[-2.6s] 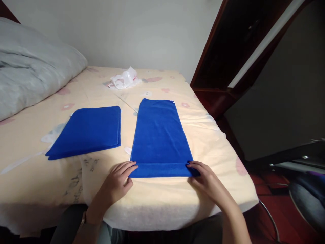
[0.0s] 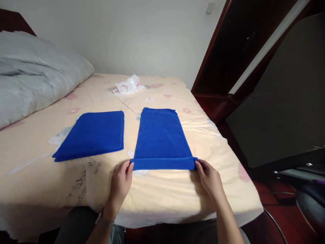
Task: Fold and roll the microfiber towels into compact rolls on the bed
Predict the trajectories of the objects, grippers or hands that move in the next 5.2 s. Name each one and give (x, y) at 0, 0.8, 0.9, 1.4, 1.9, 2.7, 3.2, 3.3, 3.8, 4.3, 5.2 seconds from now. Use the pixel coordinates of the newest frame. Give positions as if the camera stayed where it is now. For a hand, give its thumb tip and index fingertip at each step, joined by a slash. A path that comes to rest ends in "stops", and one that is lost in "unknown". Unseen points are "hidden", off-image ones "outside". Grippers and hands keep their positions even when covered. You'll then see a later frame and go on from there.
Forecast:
blue microfiber towel: (162, 140) (162, 146) (162, 146) (162, 148) (161, 148) (160, 150) (160, 151) (161, 152) (161, 150) (161, 152) (161, 155)
left hand: (132, 165)/(133, 163) (135, 170)/(132, 173) (134, 170)/(131, 172) (129, 173)/(133, 166) (130, 167)/(130, 168) (133, 169)/(130, 173) (132, 169)/(131, 170) (131, 170)/(132, 172) (131, 169)/(132, 164) (135, 170)/(133, 171) (133, 170)/(131, 168)
right hand: (196, 162)/(195, 162) (194, 166)/(198, 163) (195, 167)/(197, 165) (194, 173)/(192, 165) (196, 166)/(194, 167) (193, 165)/(192, 166) (193, 167)/(192, 167) (194, 168)/(192, 169) (194, 168)/(193, 164) (194, 167)/(195, 170) (194, 166)/(194, 167)

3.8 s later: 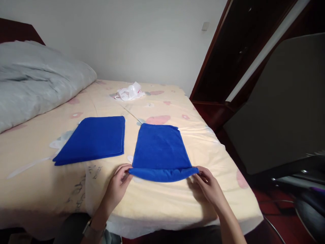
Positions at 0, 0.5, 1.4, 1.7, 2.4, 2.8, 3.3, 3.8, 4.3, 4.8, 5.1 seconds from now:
blue microfiber towel: (161, 155) (161, 157) (161, 160) (162, 159) (162, 162) (162, 162) (162, 162) (162, 166) stops
left hand: (131, 174)/(133, 169) (136, 175)/(133, 175) (133, 175)/(131, 173) (128, 177)/(133, 170) (132, 172)/(132, 168) (136, 175)/(135, 178) (133, 172)/(127, 167) (128, 181)/(133, 172) (132, 172)/(133, 168) (133, 172)/(134, 170) (135, 171)/(132, 174)
right hand: (194, 173)/(192, 169) (194, 172)/(194, 176) (193, 172)/(193, 173) (195, 180)/(193, 168) (193, 172)/(192, 173) (194, 170)/(193, 172) (193, 170)/(194, 173) (195, 179)/(192, 168) (195, 170)/(192, 167) (193, 169)/(192, 169) (191, 169)/(191, 167)

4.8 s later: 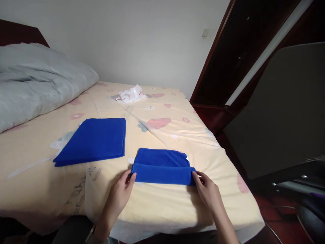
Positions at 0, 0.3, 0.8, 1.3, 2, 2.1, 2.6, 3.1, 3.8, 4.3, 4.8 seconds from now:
blue microfiber towel: (162, 168) (162, 168) (163, 177) (162, 161) (162, 161) (162, 161) (171, 161) (195, 140) stops
blue microfiber towel: (96, 140) (96, 140) (96, 140) (96, 140) (96, 140) (96, 140) (96, 140) (96, 140) (96, 140) (92, 139) (106, 170)
left hand: (134, 174)/(134, 172) (136, 173)/(133, 176) (128, 185)/(135, 176) (128, 163)/(128, 167) (137, 160)/(135, 166) (137, 158)/(134, 164) (142, 160)/(138, 160) (175, 140)/(177, 142) (98, 159)/(99, 155) (94, 152)/(98, 150) (117, 205)/(122, 206)
right hand: (194, 172)/(193, 172) (192, 172)/(192, 170) (198, 187)/(193, 174) (196, 164)/(195, 165) (187, 158)/(185, 160) (186, 157)/(187, 155) (203, 162)/(207, 159) (220, 142)/(220, 141) (206, 152)/(205, 152) (194, 152)/(192, 151) (124, 161)/(129, 157)

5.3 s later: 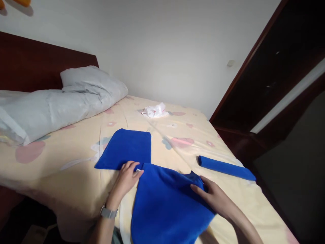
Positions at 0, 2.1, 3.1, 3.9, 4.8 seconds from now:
blue microfiber towel: (170, 205) (193, 204) (180, 183) (180, 177) (180, 177)
right hand: (192, 185)/(193, 186) (240, 154)/(248, 168) (226, 241)/(215, 237) (213, 217)/(217, 230) (216, 222)/(223, 233)

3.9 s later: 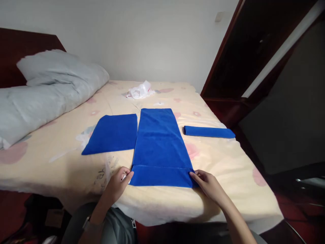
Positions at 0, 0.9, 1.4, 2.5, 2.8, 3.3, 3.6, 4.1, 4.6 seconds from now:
blue microfiber towel: (161, 147) (160, 148) (160, 149) (159, 143) (160, 143) (159, 146) (158, 147) (159, 143) (158, 140)
left hand: (132, 173)/(129, 176) (131, 179)/(129, 182) (130, 188)/(134, 181) (131, 173)/(131, 170) (133, 169)/(131, 162) (131, 175)/(131, 170) (127, 177)/(135, 176) (130, 171)/(133, 167) (130, 163)/(131, 163)
right hand: (190, 172)/(193, 181) (192, 175)/(198, 182) (193, 178)/(195, 178) (194, 171)/(192, 170) (191, 167)/(190, 164) (192, 173)/(192, 170) (191, 183)/(185, 179) (192, 168)/(188, 162) (192, 162)/(189, 163)

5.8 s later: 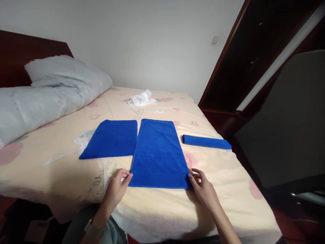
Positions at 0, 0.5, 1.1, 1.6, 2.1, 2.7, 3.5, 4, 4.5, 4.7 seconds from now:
blue microfiber towel: (159, 154) (159, 157) (159, 158) (160, 153) (160, 158) (159, 158) (159, 162) (159, 158) (159, 161) (159, 161)
left hand: (132, 174)/(129, 175) (130, 176)/(126, 178) (125, 184)/(133, 175) (132, 173)/(133, 173) (132, 175)/(133, 174) (132, 175)/(130, 180) (131, 178)/(126, 181) (127, 181)/(131, 175) (131, 176)/(127, 182) (131, 175)/(129, 178)
right hand: (190, 174)/(191, 170) (188, 180)/(189, 180) (193, 187)/(187, 178) (190, 174)/(187, 175) (191, 178)/(189, 181) (189, 174)/(189, 170) (193, 182)/(188, 183) (192, 180)/(190, 179) (191, 179)/(189, 179) (190, 175)/(190, 176)

